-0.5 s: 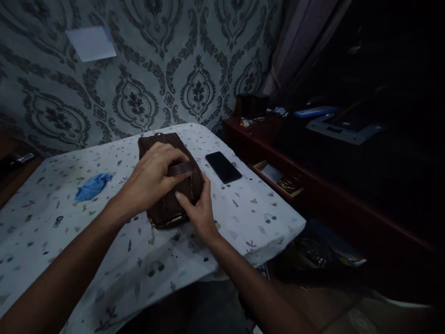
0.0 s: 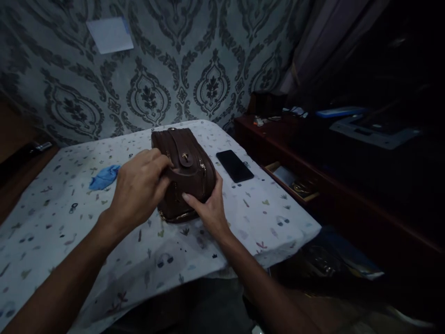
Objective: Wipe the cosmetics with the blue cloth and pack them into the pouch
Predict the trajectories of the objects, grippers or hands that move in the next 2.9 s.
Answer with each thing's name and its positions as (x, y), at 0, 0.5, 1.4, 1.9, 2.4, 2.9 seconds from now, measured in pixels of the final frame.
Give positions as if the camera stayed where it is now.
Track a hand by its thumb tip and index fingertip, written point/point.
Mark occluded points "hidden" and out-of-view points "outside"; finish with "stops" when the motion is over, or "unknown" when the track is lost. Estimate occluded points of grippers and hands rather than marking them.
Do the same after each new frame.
left hand: (169, 168)/(171, 174) (179, 185)/(190, 175) (178, 193)/(186, 179) (167, 201)/(180, 197) (164, 199)/(173, 197) (167, 194)/(168, 184)
right hand: (184, 193)/(211, 163) (193, 193)/(209, 164) unknown

